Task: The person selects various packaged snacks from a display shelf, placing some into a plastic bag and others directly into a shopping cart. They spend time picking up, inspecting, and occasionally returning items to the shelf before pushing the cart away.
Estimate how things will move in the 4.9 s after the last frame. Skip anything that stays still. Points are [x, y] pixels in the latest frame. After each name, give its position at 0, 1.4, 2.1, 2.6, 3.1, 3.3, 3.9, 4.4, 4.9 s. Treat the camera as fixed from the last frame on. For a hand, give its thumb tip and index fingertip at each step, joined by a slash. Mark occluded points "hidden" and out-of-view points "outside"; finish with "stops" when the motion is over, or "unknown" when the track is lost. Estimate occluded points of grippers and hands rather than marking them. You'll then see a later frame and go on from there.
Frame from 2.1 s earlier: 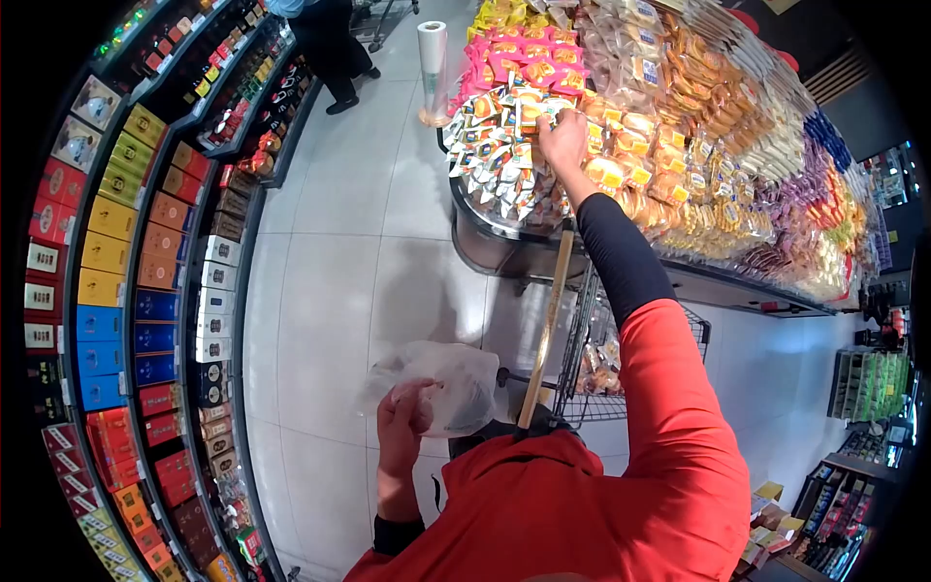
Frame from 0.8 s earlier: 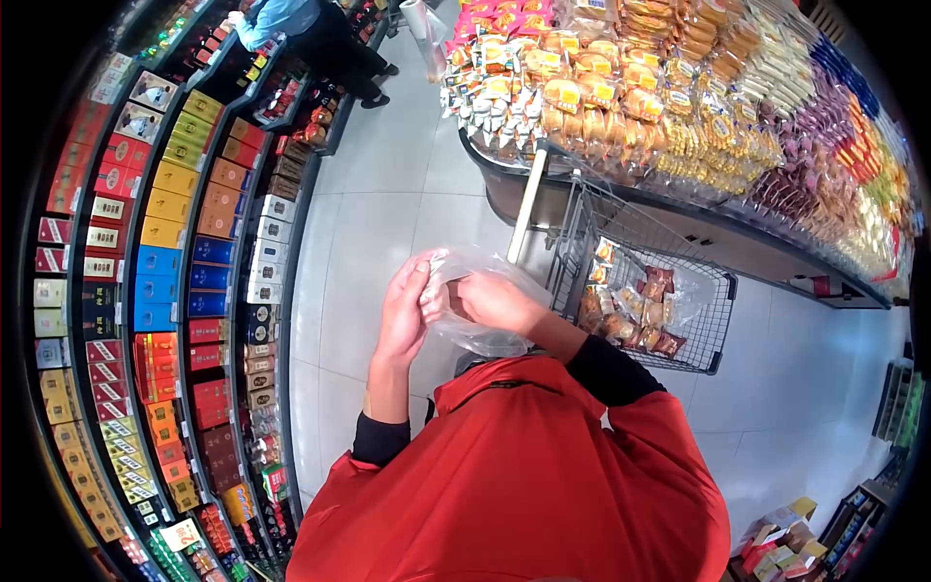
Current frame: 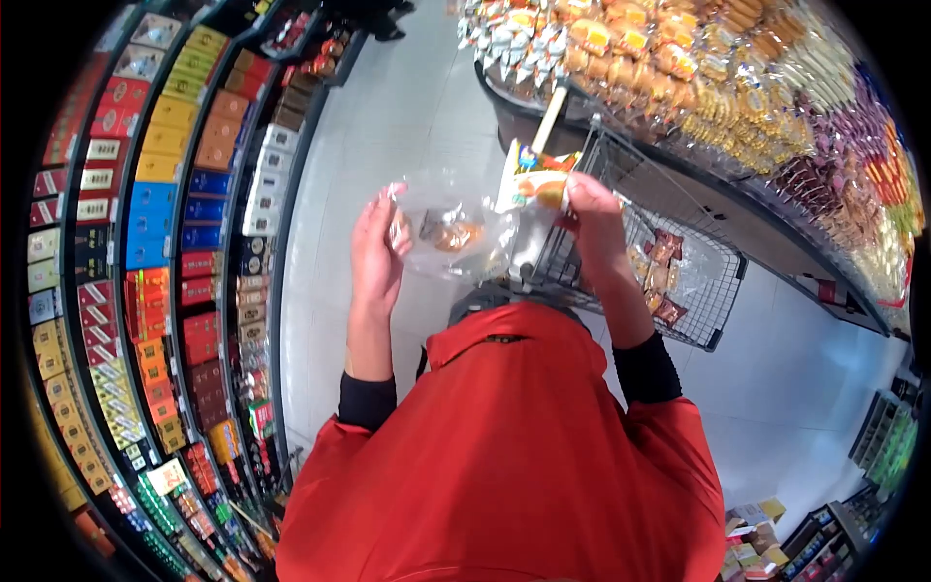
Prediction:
clear plastic bag: [451, 227] [440, 196] [438, 205] [406, 202] [375, 184] [382, 180] [392, 193] [407, 203] [412, 221]
white and orange snack packet: [535, 179] [599, 163] [599, 153] [569, 34] [554, 24] [554, 22] [549, 19] [539, 14] hidden
left hand: [386, 195]/[405, 187] [375, 169]/[390, 159] [370, 183]/[382, 173] [347, 191]/[361, 185] [329, 183]/[342, 175] [332, 179]/[344, 173] [343, 188]/[357, 182] [352, 193]/[365, 186] [357, 186]/[381, 172]
right hand: [574, 181]/[553, 172] [605, 181]/[614, 157] [611, 162]/[618, 149] [566, 42]/[587, 31] [549, 22]/[575, 26] [548, 17]/[572, 20] [545, 18]/[567, 3] [543, 30]/[560, 3] [432, 233]/[415, 212]

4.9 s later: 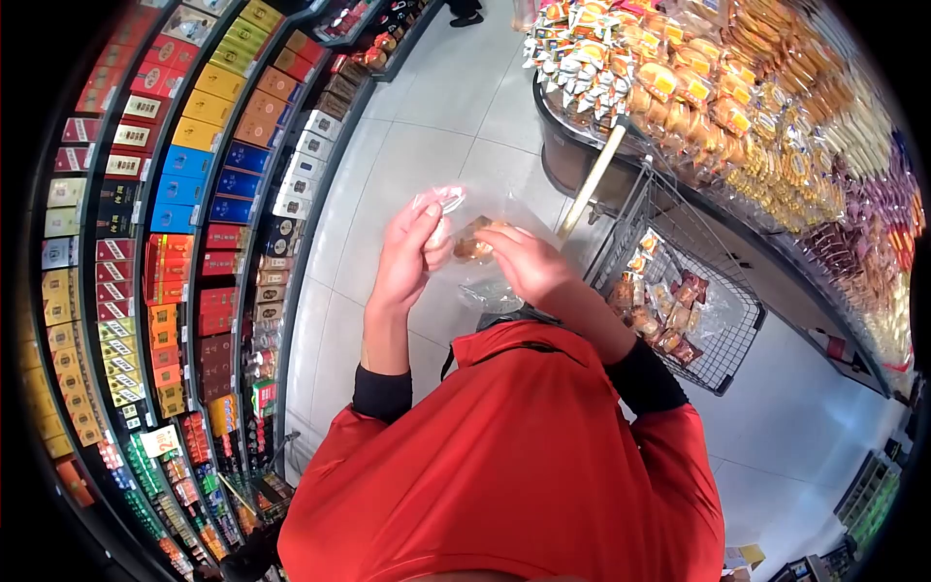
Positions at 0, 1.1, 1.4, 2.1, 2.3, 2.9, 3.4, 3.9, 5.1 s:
clear plastic bag: [484, 247] [515, 281] [538, 280] [521, 267] [524, 256] [448, 195] [446, 202] [468, 218] [501, 277]
bun in clear and yellow wrapper: [477, 240] [549, 228] [594, 206] [528, 207] [515, 202] [701, 56] [682, 53] hidden hidden
bun in clear and yellow wrapper: hidden [512, 282] [548, 283] [528, 259] [527, 242] [437, 199] [450, 199] [455, 216] [540, 245]
left hand: [435, 204]/[459, 192] [460, 241]/[473, 223] [477, 244]/[488, 228] [508, 230]/[502, 200] [496, 223]/[494, 197] [421, 180]/[431, 168] [413, 187]/[423, 179] [425, 190]/[446, 186] [453, 242]/[466, 230]
right hand: [495, 258]/[482, 236] [576, 252]/[574, 231] [630, 224]/[608, 210] [562, 230]/[559, 194] [538, 217]/[545, 178] [701, 59]/[723, 61] [678, 52]/[707, 61] [570, 146]/[563, 142] [579, 248]/[567, 218]

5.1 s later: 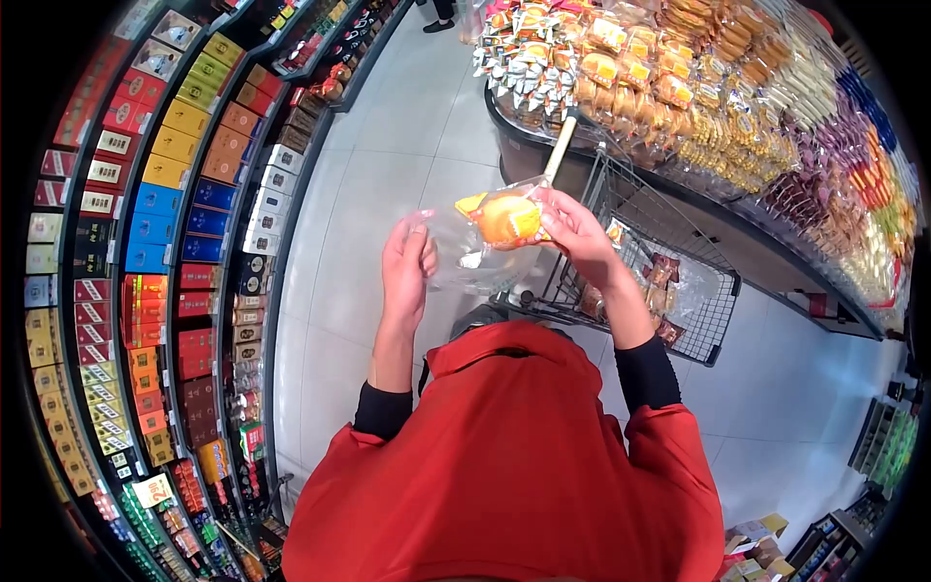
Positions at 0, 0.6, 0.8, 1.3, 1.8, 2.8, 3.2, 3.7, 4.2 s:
clear plastic bag: [473, 256] [479, 259] [491, 263] [511, 266] [474, 243] [438, 203] [478, 217] [495, 273] [459, 259]
bun in clear and yellow wrapper: [506, 220] [504, 208] [505, 205] [491, 216] [613, 141] [674, 89] hidden hidden hidden
white and orange snack packet: [471, 259] [479, 254] [483, 257] [485, 248] [487, 239] [433, 203] [457, 204] [490, 207] [529, 212]
left hand: [423, 227]/[434, 216] [432, 225]/[442, 214] [444, 229]/[454, 218] [475, 244]/[467, 223] [426, 222]/[429, 208] [394, 200]/[396, 186] [445, 209]/[451, 186] [466, 257]/[475, 233] [423, 242]/[427, 221]
right hand: [544, 214]/[529, 193] [545, 201]/[523, 186] [545, 202]/[523, 185] [526, 229]/[517, 193] [623, 159]/[634, 138] [663, 100]/[689, 98] [471, 247]/[450, 234] [487, 268]/[478, 257] [548, 209]/[538, 179]

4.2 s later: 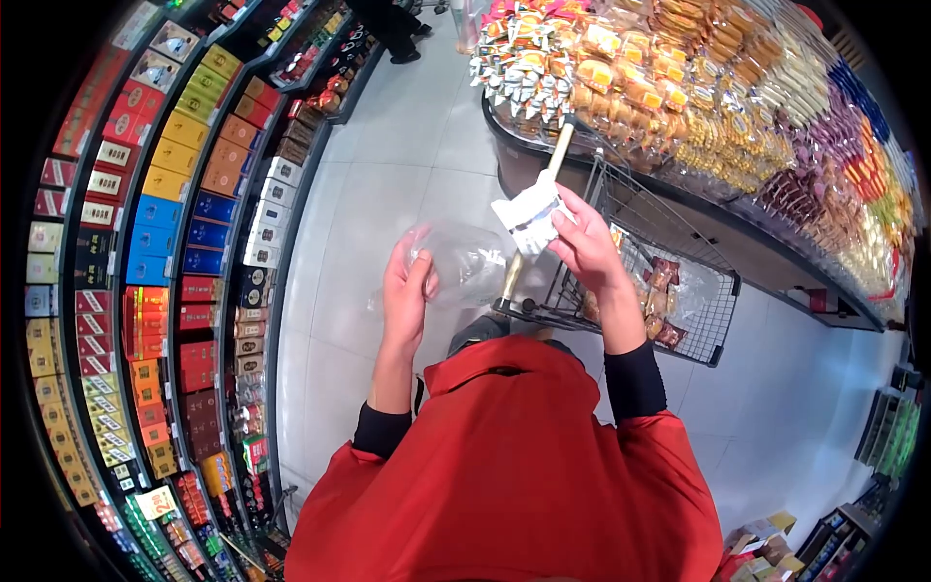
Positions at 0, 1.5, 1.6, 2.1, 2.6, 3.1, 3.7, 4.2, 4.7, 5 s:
clear plastic bag: [463, 266] [516, 263] [496, 243] [406, 193] [407, 201] [451, 183] [570, 297] [639, 345] [653, 319] [657, 269]
white and orange snack packet: [531, 218] [535, 211] [559, 161] [548, 9] [546, 11] hidden hidden hidden hidden hidden
left hand: [427, 250]/[430, 229] [504, 231]/[502, 218] [477, 205]/[478, 198] [377, 180]/[382, 177] [380, 197]/[384, 194] [429, 160]/[435, 163] [576, 354]/[570, 353] [613, 361]/[621, 343] [643, 314]/[647, 306] [641, 259]/[644, 248]
right hand: [550, 215]/[539, 186] [547, 227]/[554, 205] [570, 174]/[581, 158] [551, 15]/[563, 5] [542, 19]/outside [476, 212]/[492, 187] [575, 341]/[586, 328] [602, 369]/[612, 356] [652, 332]/[659, 314] [662, 353]/[668, 339]

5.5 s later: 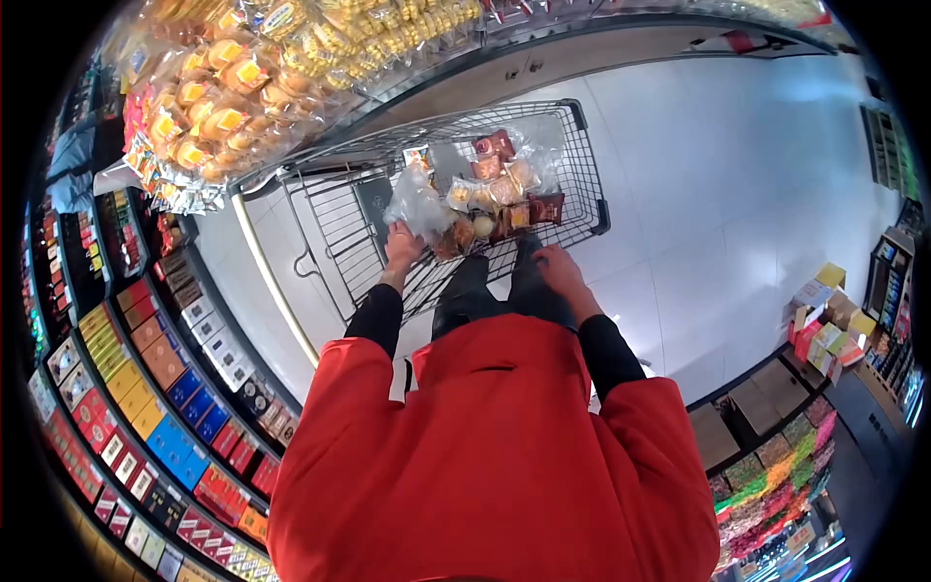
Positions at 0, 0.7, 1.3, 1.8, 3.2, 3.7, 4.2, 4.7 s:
clear plastic bag: [417, 204] [439, 162] [461, 163] stops
left hand: [420, 238]/[401, 222] [465, 172]/[445, 148] [484, 197]/[456, 176] [476, 190]/[456, 171] [482, 295]/[470, 289] [483, 298]/[473, 289] [489, 301]/[475, 289] [502, 295]/[495, 284]
right hand: [541, 264]/[538, 256] [551, 254]/[548, 245] [560, 248]/[553, 240] [570, 239]/[564, 234] [579, 237]/[579, 226] [583, 207]/[583, 209] [549, 200]/[553, 200] [547, 179]/[548, 181]

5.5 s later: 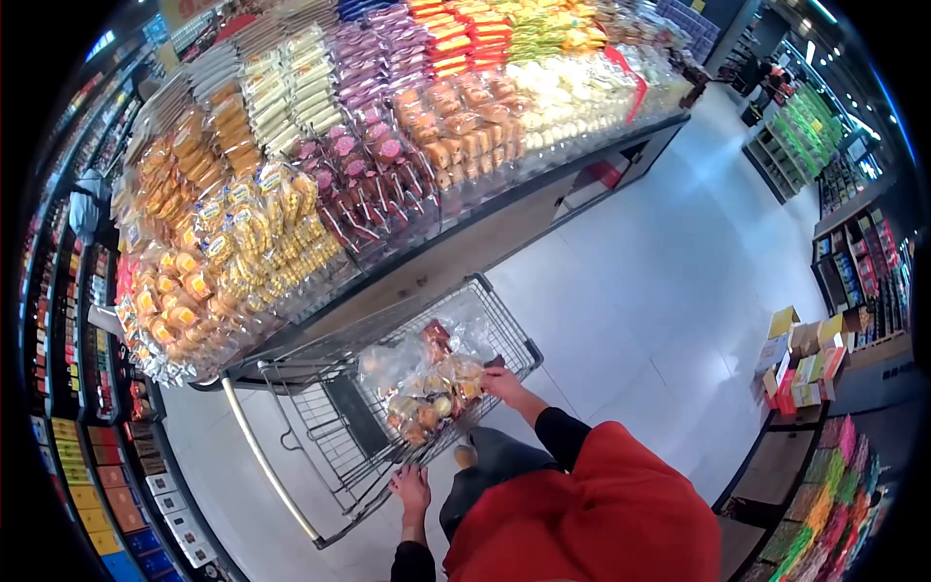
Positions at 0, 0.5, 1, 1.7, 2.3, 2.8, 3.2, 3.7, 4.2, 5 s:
square pastry in clear wrapper: [465, 377] [496, 408] [521, 410] [616, 371] [627, 358] [679, 360] [718, 353] [715, 322] [751, 219] [729, 139]
left hand: [425, 470]/[420, 468] [443, 463]/[438, 453] [462, 467]/[457, 457] [577, 449]/[571, 448] [582, 445]/[576, 446] [584, 443]/[577, 444] [586, 439]/[580, 441] [594, 425]/[587, 424] [638, 366]/[631, 369] [670, 291]/[666, 294]
right hand: [480, 376]/[480, 371] [516, 418]/[515, 412] [535, 418]/[536, 413] [630, 376]/[627, 375] [646, 360]/[644, 353] [702, 360]/[704, 357] [731, 372]/[731, 366] [732, 333]/[727, 329] [764, 236]/[762, 231] [741, 145]/[737, 144]

